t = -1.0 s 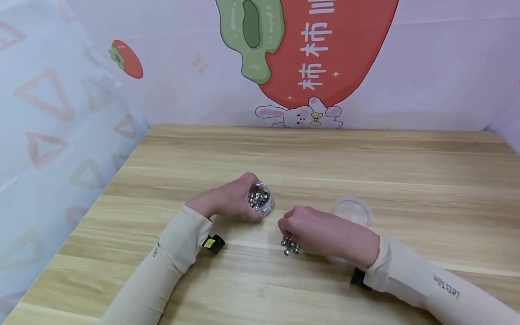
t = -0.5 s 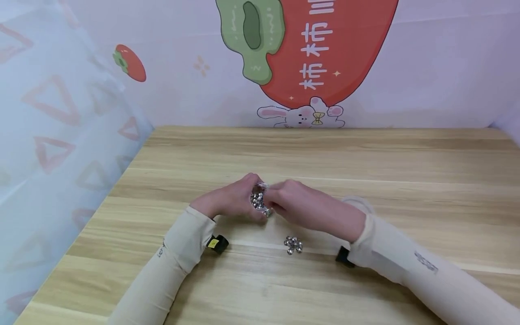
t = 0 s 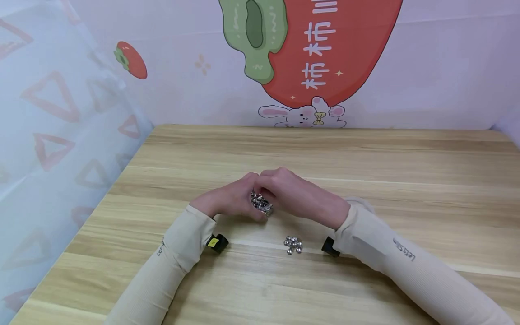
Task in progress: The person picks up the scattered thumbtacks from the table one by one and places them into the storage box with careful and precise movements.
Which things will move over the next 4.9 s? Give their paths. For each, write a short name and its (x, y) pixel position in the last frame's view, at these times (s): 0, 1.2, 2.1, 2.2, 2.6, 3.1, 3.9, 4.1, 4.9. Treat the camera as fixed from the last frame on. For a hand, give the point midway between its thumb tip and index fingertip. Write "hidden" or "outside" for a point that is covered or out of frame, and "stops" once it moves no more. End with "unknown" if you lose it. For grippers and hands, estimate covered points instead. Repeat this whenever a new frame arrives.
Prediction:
silver thumbtack: hidden hidden (294, 236) (294, 236) (292, 238) (293, 238) (262, 193) (265, 194) hidden

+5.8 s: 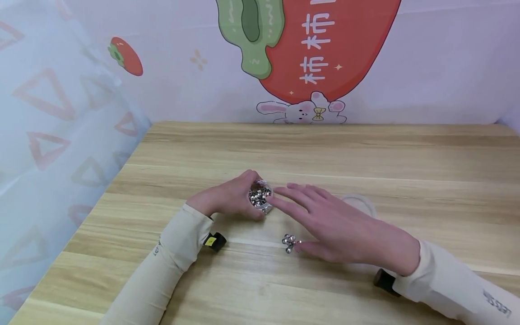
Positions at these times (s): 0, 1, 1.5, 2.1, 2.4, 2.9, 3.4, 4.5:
silver thumbtack: hidden hidden hidden (289, 237) (256, 198) (258, 184) hidden hidden
right hand: (276, 225) (291, 254) (294, 255) (289, 241) (262, 205) (250, 185) (243, 180) (269, 219)

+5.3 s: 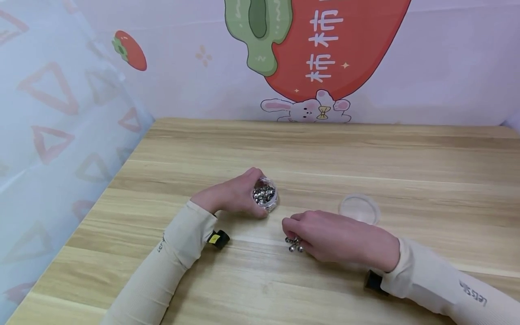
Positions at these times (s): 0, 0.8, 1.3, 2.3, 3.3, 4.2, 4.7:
silver thumbtack: (288, 239) (289, 238) (260, 187) hidden hidden hidden hidden
right hand: (294, 243) (294, 239) (264, 196) (249, 189) (277, 239) (300, 257) (301, 255)

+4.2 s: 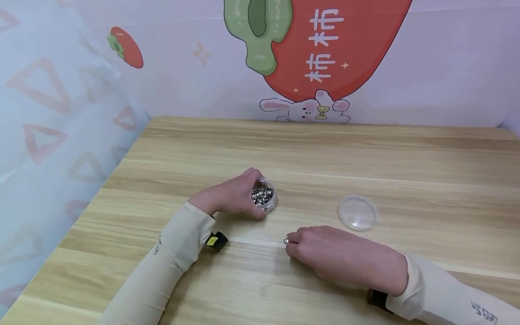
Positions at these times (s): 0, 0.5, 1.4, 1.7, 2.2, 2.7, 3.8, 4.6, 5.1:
right hand: (299, 259) (300, 257) (258, 200) (261, 192) (251, 183) (248, 185) (267, 223) (290, 250) (290, 251)

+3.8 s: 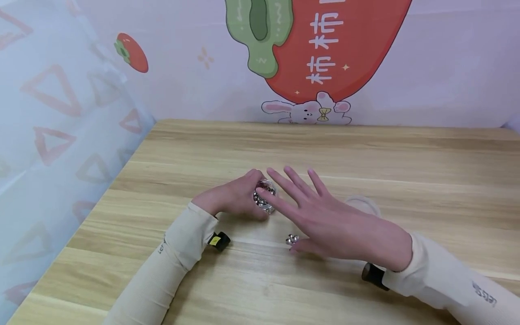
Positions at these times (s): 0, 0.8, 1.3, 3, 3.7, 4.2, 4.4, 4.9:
right hand: (269, 222) (292, 250) (292, 250) (257, 183) (247, 176) (248, 188) (255, 214) (270, 246)

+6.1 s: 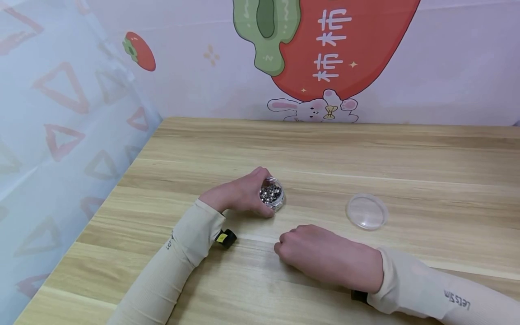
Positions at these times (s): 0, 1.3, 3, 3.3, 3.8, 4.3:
right hand: (291, 257) (273, 198) (257, 196) unknown

